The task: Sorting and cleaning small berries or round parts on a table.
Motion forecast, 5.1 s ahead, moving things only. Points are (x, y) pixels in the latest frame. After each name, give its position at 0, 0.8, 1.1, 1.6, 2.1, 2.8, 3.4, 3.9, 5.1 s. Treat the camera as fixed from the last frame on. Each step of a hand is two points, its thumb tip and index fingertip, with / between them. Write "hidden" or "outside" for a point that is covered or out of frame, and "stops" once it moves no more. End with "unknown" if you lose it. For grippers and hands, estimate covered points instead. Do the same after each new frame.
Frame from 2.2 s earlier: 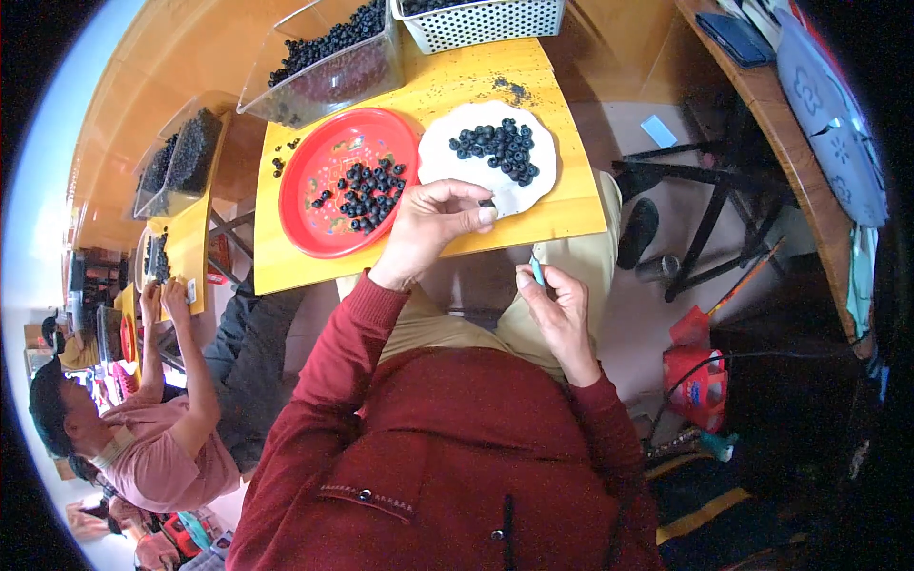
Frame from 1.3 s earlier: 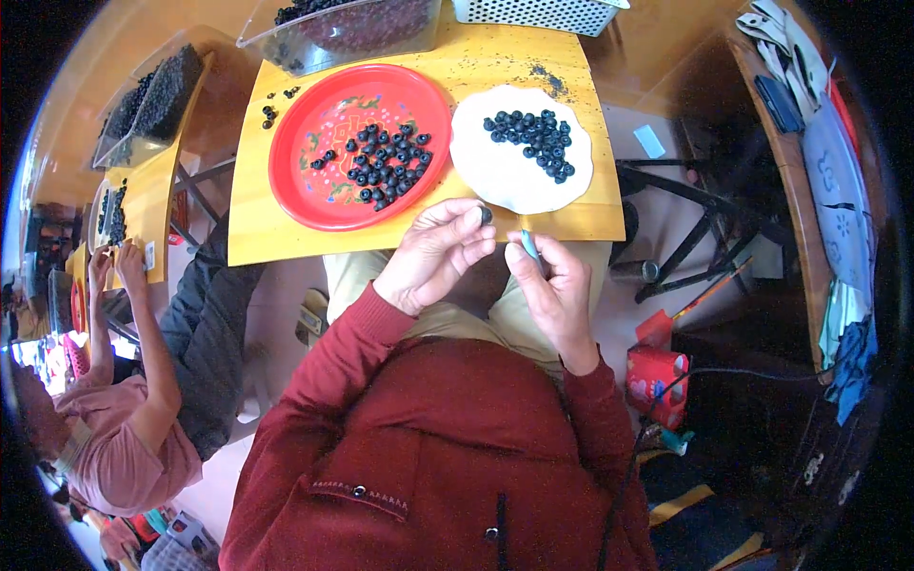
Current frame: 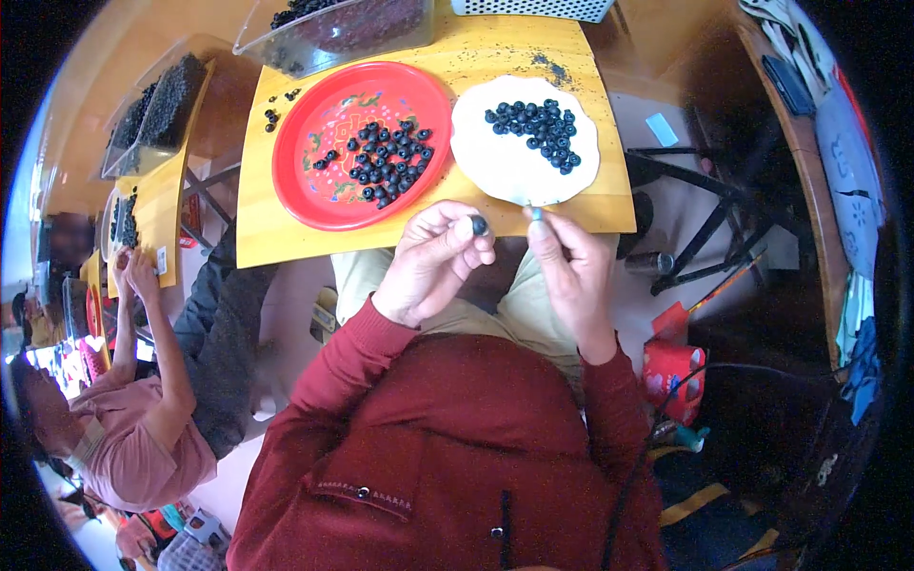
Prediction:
small teal-handled knife: (537, 216) (529, 223) (533, 221) (540, 231) (556, 250) (562, 258) (561, 263) (556, 263) (560, 228)
dark round berry: (477, 224) (494, 239) (498, 239) (417, 155) hidden hidden hidden hidden hidden
dark round berry: hidden hidden hidden hidden hidden hidden (520, 176) (516, 188) (517, 218)
left hand: (458, 224)/(471, 214) (478, 234)/(491, 228) (479, 235)/(494, 230) (411, 165)/(406, 155) (488, 152)/(488, 136) (495, 146)/(499, 136) (519, 185)/(522, 172) (519, 198)/(518, 185) (499, 221)/(517, 212)
right hand: (534, 227)/(528, 210) (512, 229)/(499, 235) (516, 227)/(501, 231) (521, 239)/(512, 243) (537, 257)/(527, 257) (547, 262)/(536, 262) (544, 268)/(536, 266) (537, 267)/(530, 267) (525, 225)/(520, 217)

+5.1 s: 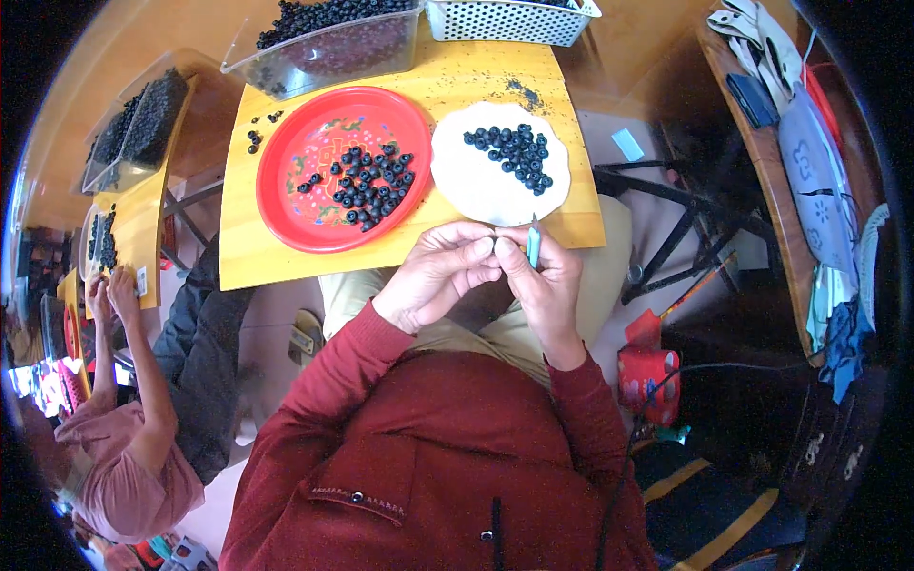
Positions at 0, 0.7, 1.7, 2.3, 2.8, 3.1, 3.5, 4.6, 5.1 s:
small teal-handled knife: (534, 246) (532, 233) (500, 247) (511, 251) (516, 255) (514, 255) (547, 238) (542, 254) (549, 265)
dark round berry: (494, 238) (486, 232) (482, 230) (487, 232) (494, 238) (491, 237) (494, 248) (383, 177) hidden
left hand: (478, 242)/(494, 233) (467, 231)/(479, 222) (461, 225)/(477, 217) (466, 231)/(482, 220) (474, 237)/(489, 225) (477, 234)/(489, 226) (481, 250)/(494, 239) (382, 186)/(377, 174) (517, 196)/(523, 178)
right hand: (502, 244)/(497, 237) (506, 235)/(496, 233) (493, 254)/(499, 225) (509, 258)/(509, 227) (517, 263)/(517, 237) (517, 264)/(515, 236) (551, 247)/(543, 226) (531, 254)/(522, 261) unknown

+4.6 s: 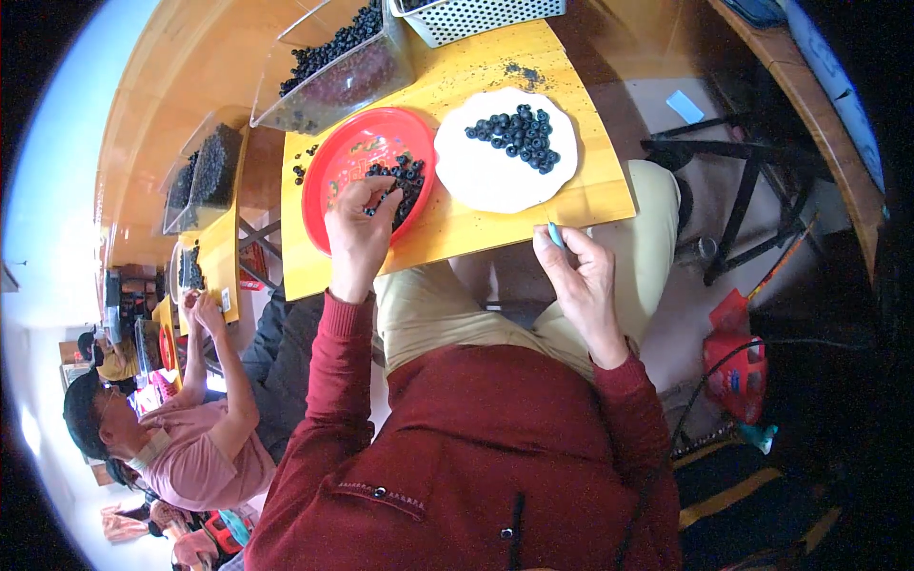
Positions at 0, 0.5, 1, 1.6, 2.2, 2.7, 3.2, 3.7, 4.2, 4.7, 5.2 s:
small teal-handled knife: (556, 236) (570, 247) (583, 256) (579, 248) (548, 232) (531, 231) (528, 223) (528, 212) (530, 221) (509, 230) (517, 236)
dark round berry: hidden hidden (526, 171) (507, 182) (522, 221) (508, 225) (496, 226) (489, 224) (494, 223) (498, 219) (503, 222)
left hand: (396, 195)/(390, 185) (526, 179)/(529, 159) (524, 184)/(529, 168) (493, 176)/(510, 180) (506, 212)/(526, 214) (489, 220)/(513, 215) (479, 218)/(497, 214) (468, 220)/(484, 215) (477, 218)/(493, 213) (479, 218)/(493, 212) (484, 224)/(501, 211)

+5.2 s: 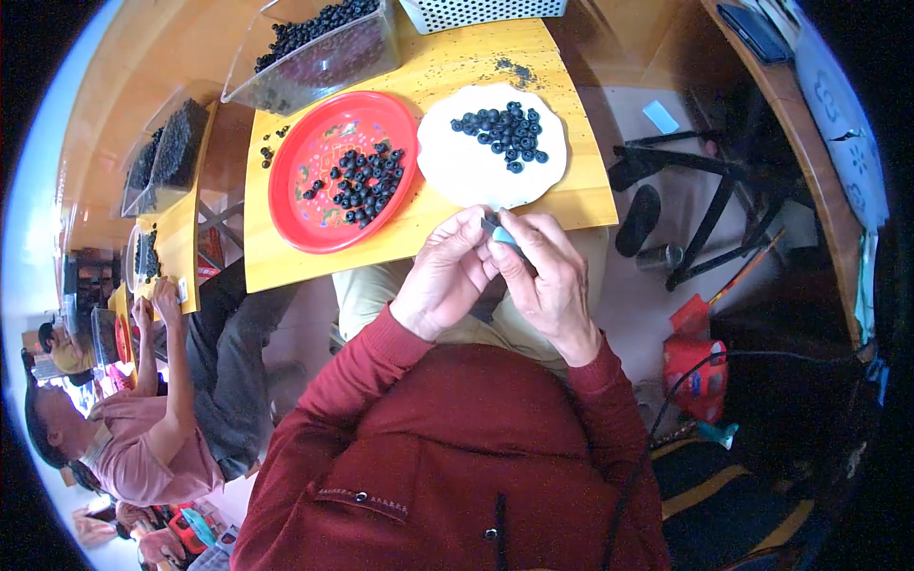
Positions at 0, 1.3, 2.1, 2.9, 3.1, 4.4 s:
small teal-handled knife: (504, 237) (538, 240) (522, 251) (545, 255) (548, 241) (493, 249)
dark round berry: (488, 221) (498, 230) (499, 234) (519, 248) (512, 253) (464, 243)
left hand: (469, 222)/(487, 210) (483, 236)/(498, 231) (480, 230)/(495, 219) (499, 246)/(512, 238) (492, 247)/(508, 238) (446, 239)/(457, 236)
right hand: (499, 246)/(505, 211) (536, 251)/(533, 222) (526, 261)/(526, 233) (525, 258)/(527, 236) (529, 250)/(518, 246) (464, 253)/(467, 238)

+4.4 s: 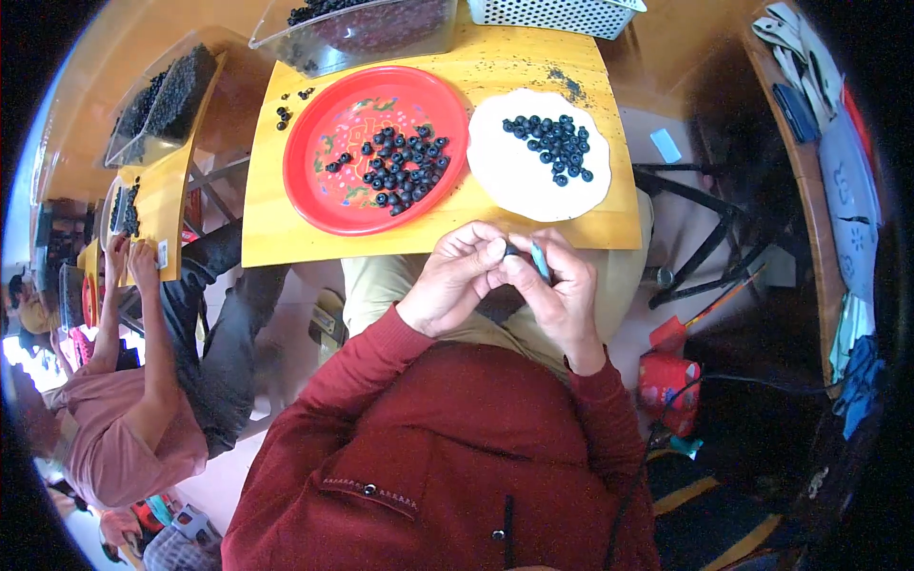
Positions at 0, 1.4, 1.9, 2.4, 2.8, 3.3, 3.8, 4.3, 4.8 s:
small teal-handled knife: (540, 260) (590, 197) (562, 187) (570, 190) (544, 275) (556, 307) (585, 313) (606, 331) (616, 304)
dark round berry: hidden hidden hidden hidden (523, 254) (529, 282) (547, 290) (560, 309) (565, 282)
left hand: (492, 242)/(502, 240) (507, 272)/(516, 272) (511, 275)/(519, 275) (507, 274)/(516, 275) (500, 257)/(511, 241) (515, 277)/(526, 269) (531, 279)/(545, 277) (547, 301)/(559, 295) (547, 277)/(560, 267)
right hand: (511, 259)/(513, 244) (580, 196)/(590, 185) (567, 193)/(574, 183) (560, 193)/(571, 185) (521, 266)/(542, 243) (530, 300)/(543, 280) (544, 305)/(554, 290) (566, 319)/(568, 305) (580, 293)/(576, 274)

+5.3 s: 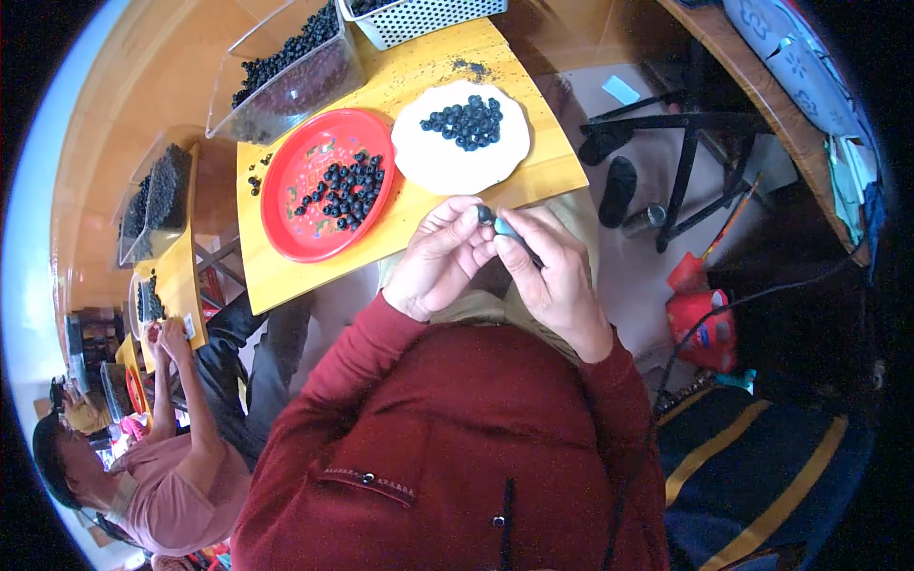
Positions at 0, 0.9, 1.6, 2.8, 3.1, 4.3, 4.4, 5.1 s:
small teal-handled knife: (506, 228) (557, 199) (521, 234) (507, 143) (501, 137) (504, 233) (502, 246) (526, 279)
dark round berry: hidden hidden hidden hidden hidden (465, 229) (465, 238) (496, 268)
left hand: (464, 213)/(478, 204) (475, 224)/(487, 222) (476, 223)/(489, 217) (450, 255)/(455, 257) (453, 257)/(457, 259) (444, 232)/(467, 226) (444, 237)/(467, 235) (477, 266)/(482, 255)
right hand: (505, 238)/(507, 211) (551, 208)/(548, 191) (499, 238)/(502, 213) (506, 156)/(510, 133) (505, 149)/(506, 133) (466, 244)/(465, 218) (466, 250)/(464, 224) (490, 281)/(483, 248)

